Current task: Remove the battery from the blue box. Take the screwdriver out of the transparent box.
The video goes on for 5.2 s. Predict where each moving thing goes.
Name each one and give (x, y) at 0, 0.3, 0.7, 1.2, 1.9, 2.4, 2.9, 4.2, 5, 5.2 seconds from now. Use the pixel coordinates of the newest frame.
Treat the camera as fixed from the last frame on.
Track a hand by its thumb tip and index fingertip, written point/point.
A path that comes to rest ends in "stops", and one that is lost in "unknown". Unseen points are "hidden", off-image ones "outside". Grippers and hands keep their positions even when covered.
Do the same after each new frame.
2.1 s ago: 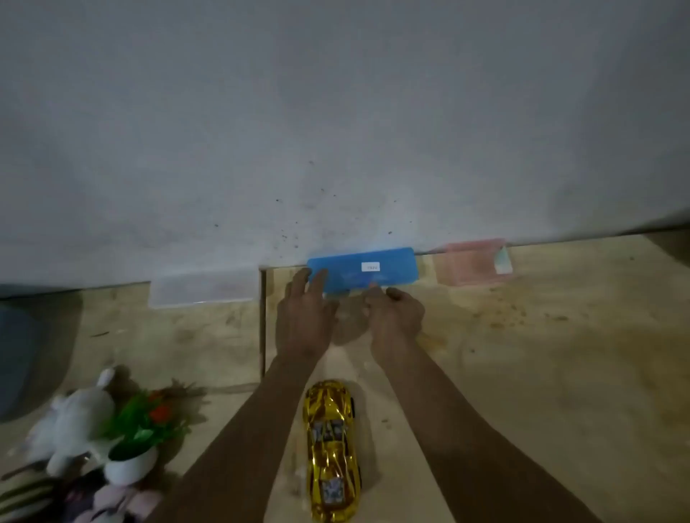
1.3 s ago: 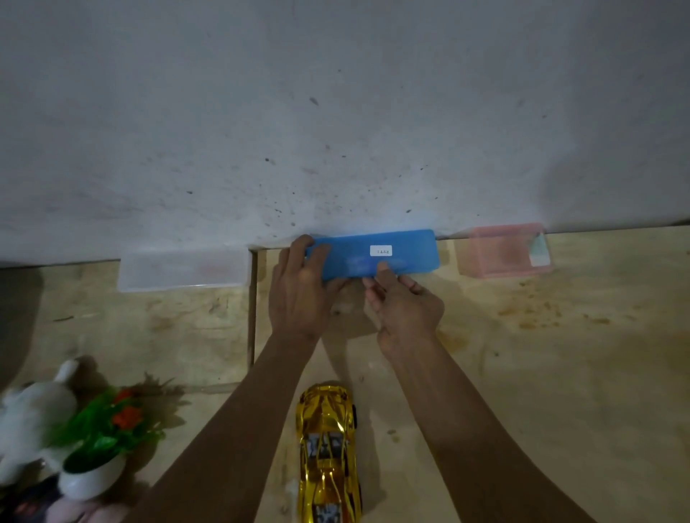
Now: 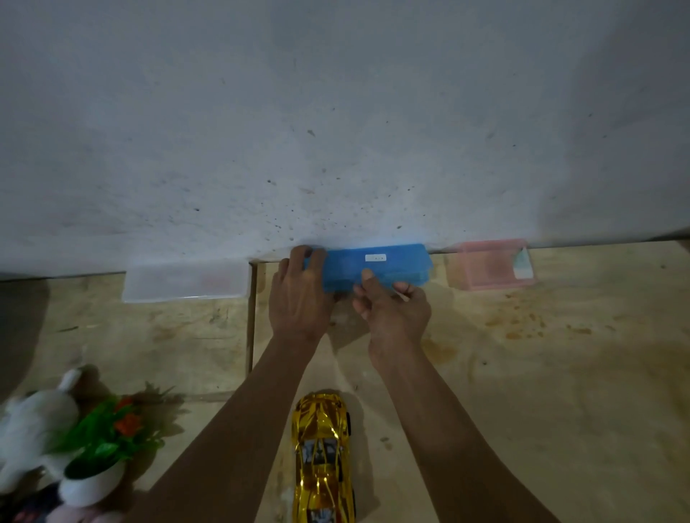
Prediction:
bunch of blue batteries: hidden (357, 275) (357, 275) (350, 280) (366, 275) hidden hidden (380, 326) stops
left hand: (337, 292)/(321, 256) (344, 304)/(302, 266) (345, 289)/(314, 259) (332, 297)/(310, 261) (339, 294)/(310, 257) (337, 292)/(310, 258) (339, 289)/(311, 253) (334, 289)/(319, 277) (151, 308)/(132, 271) (157, 307)/(142, 270)
right hand: (368, 272)/(392, 279) (378, 254)/(389, 254) (378, 271)/(370, 258) (351, 278)/(355, 277) (347, 266)/(373, 274) (350, 338)/(354, 330) (353, 341)/(357, 328) (388, 284)/(390, 277) (182, 299)/(203, 300) (180, 286)/(205, 300)

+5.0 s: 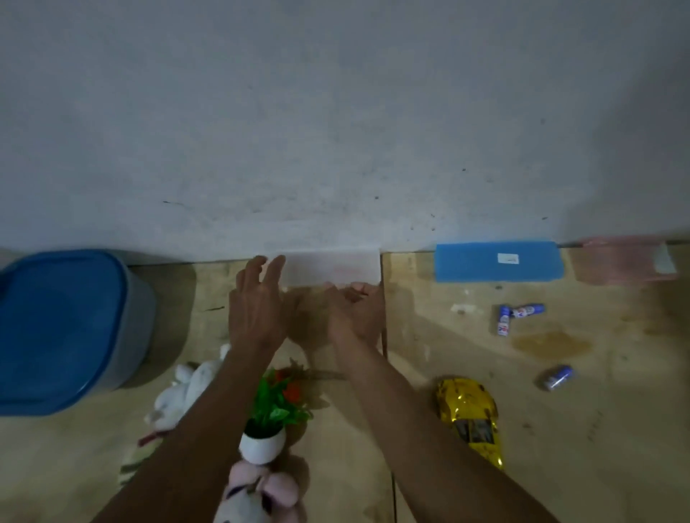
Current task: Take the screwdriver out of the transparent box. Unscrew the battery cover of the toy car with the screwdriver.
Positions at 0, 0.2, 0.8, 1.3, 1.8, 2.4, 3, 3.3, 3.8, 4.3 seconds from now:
transparent plastic box: (329, 269) (327, 267) (322, 265) (317, 265) (317, 269) (312, 267) (321, 265) stops
red and clear screwdriver: hidden hidden (264, 271) (264, 271) (269, 272) (259, 278) (320, 268) (392, 308) outside outside
gold toy car: (473, 421) (473, 421) (473, 421) (473, 421) (473, 421) (473, 421) (473, 421) (473, 421) (473, 421) (473, 436)
left hand: (294, 291)/(278, 257) (295, 291)/(281, 257) (299, 290)/(281, 252) (295, 288)/(263, 261) (296, 285)/(275, 256) (297, 283)/(243, 234) (297, 286)/(268, 250) (300, 297)/(258, 249) (413, 368)/(363, 315) (526, 482)/(477, 413)
right hand: (330, 283)/(348, 285) (321, 272)/(344, 285) (315, 258)/(336, 270) (350, 262)/(334, 244) (317, 264)/(314, 252) (326, 275)/(315, 262) (361, 256)/(368, 252) (428, 266)/(428, 291) (573, 395)/(573, 410) (586, 463)/(604, 491)

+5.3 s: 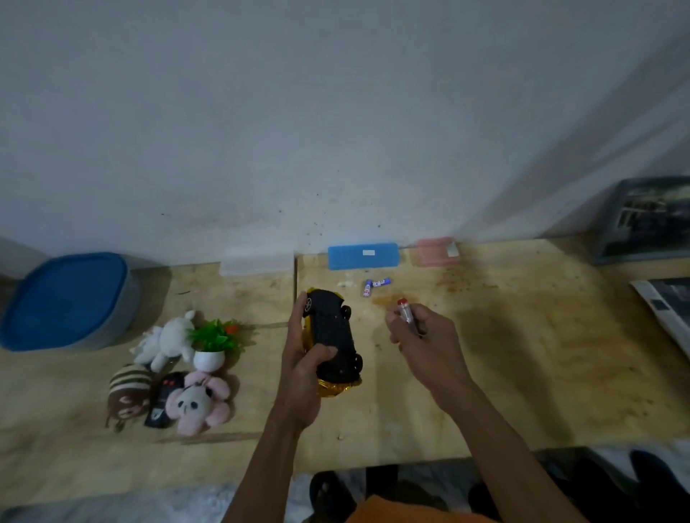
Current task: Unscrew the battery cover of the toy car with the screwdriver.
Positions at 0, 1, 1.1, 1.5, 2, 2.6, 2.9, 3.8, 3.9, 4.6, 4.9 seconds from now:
red and clear screwdriver: (409, 317) (411, 294) (428, 279) (465, 247) (414, 248) (382, 229) (387, 225) (381, 210) (384, 208) (389, 212) (400, 198)
gold toy car: (331, 340) (362, 354) (378, 342) (400, 317) (369, 319) (340, 298) (347, 293) (355, 289) (356, 289) (357, 292) (354, 298)
black battery cover: (333, 335) (361, 349) (376, 336) (398, 312) (367, 314) (340, 295) (347, 290) (354, 285) (355, 285) (356, 288) (353, 294)
left hand: (339, 352)/(310, 295) (384, 403)/(352, 299) (400, 382)/(368, 289) (425, 351)/(385, 265) (396, 349)/(350, 270) (362, 334)/(330, 251) (368, 332)/(336, 248) (379, 325)/(343, 242) (381, 326)/(344, 242) (382, 329)/(346, 245) (379, 334)/(342, 250)
right hand: (390, 313)/(385, 317) (415, 277)/(436, 246) (433, 265)/(457, 229) (468, 235)/(495, 191) (411, 239)/(430, 195) (390, 222)/(413, 182) (395, 215)/(417, 177) (379, 209)/(395, 153) (385, 210)/(396, 155) (387, 211)/(394, 158) (380, 204)/(368, 179)

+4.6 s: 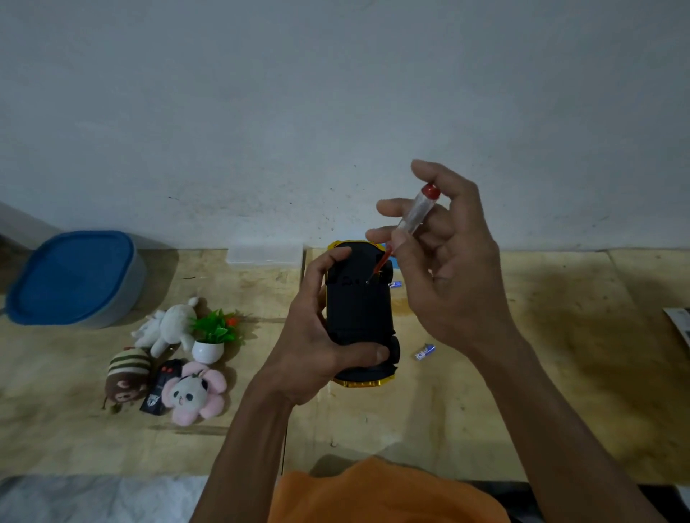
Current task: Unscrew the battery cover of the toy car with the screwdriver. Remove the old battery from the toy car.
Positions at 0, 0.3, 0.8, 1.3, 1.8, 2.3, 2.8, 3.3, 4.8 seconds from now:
red and clear screwdriver: (403, 232) (416, 216) (367, 286) (374, 288) (350, 296) (327, 295) (392, 324) (383, 332) hidden
gold toy car: (360, 313) (356, 319) (349, 323) (354, 328) (326, 339) (282, 354) (302, 347) (321, 337) (323, 325)
black battery cover: (360, 307) (356, 313) (342, 317) (350, 322) (321, 331) (292, 324) (376, 350) (366, 360) (366, 360)
blue and white battery: hidden hidden hidden hidden hidden (278, 340) (300, 333) (318, 325) (321, 312)
blue and white battery: hidden hidden hidden hidden hidden (279, 351) (301, 343) (319, 334) (321, 322)
blue and white battery: hidden hidden hidden hidden hidden (279, 362) (301, 352) (320, 343) (322, 331)
left hand: (384, 356)/(354, 257) (380, 362)/(349, 261) (377, 362)/(346, 262) (377, 371)/(350, 271) (348, 380)/(321, 282) (297, 390)/(284, 302) (317, 379)/(302, 307) (338, 365)/(318, 302) (341, 359)/(323, 283)
right hand: (401, 229)/(415, 168) (395, 219)/(383, 189) (351, 289)/(336, 279) (347, 296)/(339, 291) (331, 303)/(316, 304) (311, 303)/(308, 299) (383, 336)/(380, 337) (380, 342)/(377, 346) (351, 306)/(347, 302)

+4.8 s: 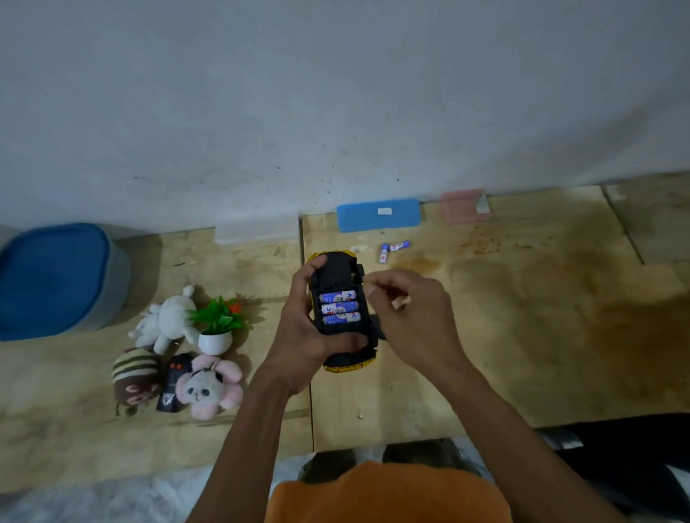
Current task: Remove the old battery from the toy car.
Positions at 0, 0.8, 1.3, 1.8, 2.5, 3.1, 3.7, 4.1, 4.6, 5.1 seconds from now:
gold toy car: (342, 311) (304, 311) (303, 313) (327, 305) (331, 307) (334, 302) (321, 289) (320, 288) (315, 288) (324, 296)
blue and white battery: (337, 297) (293, 297) (320, 270) hidden hidden hidden hidden hidden hidden hidden
blue and white battery: (340, 307) (297, 312) (296, 313) (312, 306) (325, 298) (349, 271) (377, 304) (377, 302) (377, 299) (364, 291)
blue and white battery: (342, 318) (300, 325) (298, 325) (318, 317) (328, 311) (330, 308) (320, 303) (320, 303) (316, 300) (324, 297)
left hand: (367, 346)/(335, 262) (330, 352)/(294, 260) (324, 355)/(293, 262) (348, 348)/(321, 251) (349, 350)/(336, 250) (351, 340)/(333, 248) (346, 333)/(307, 240) (349, 332)/(307, 241) (346, 331)/(301, 242) (352, 339)/(319, 249)
right hand: (371, 285)/(366, 282) (312, 287)/(310, 286) (340, 253)/(341, 246) (308, 298)/(300, 297) (321, 285)/(314, 296) (315, 279)/(307, 270) (344, 286)/(337, 310) (346, 291)/(335, 308) (338, 290)/(333, 294) (324, 287)/(335, 281)

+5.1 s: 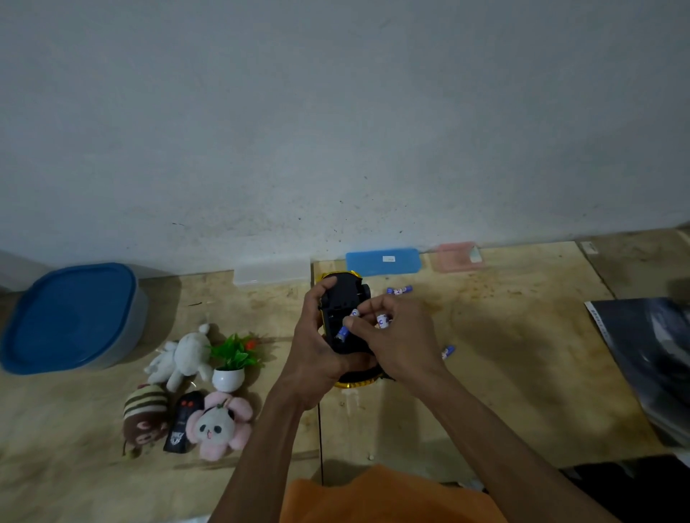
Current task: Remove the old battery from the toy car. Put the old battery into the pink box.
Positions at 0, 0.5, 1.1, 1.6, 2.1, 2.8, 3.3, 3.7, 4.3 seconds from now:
gold toy car: (346, 327) (345, 327) (329, 365) (357, 357) (348, 340) (341, 338) stops
blue and white battery: (383, 320) (363, 316) hidden hidden hidden hidden hidden hidden hidden
blue and white battery: (348, 326) (342, 325) (419, 342) (445, 365) (443, 343) (498, 332) (495, 274) (490, 274) (484, 274)
left hand: (373, 364)/(345, 284) (374, 361)/(344, 285) (346, 401)/(324, 327) (369, 378)/(357, 331) (373, 367)/(344, 308) (400, 321)/(377, 287) (456, 275)/(445, 257) (458, 271)/(447, 254) (466, 264)/(448, 250)
right hand: (349, 316)/(358, 312) (332, 318)/(349, 310) (418, 307)/(402, 319) (438, 325)/(432, 343) (434, 306)/(427, 323) (492, 291)/(497, 314) (476, 264)/(474, 271) (464, 265)/(462, 270) (466, 265)/(467, 266)

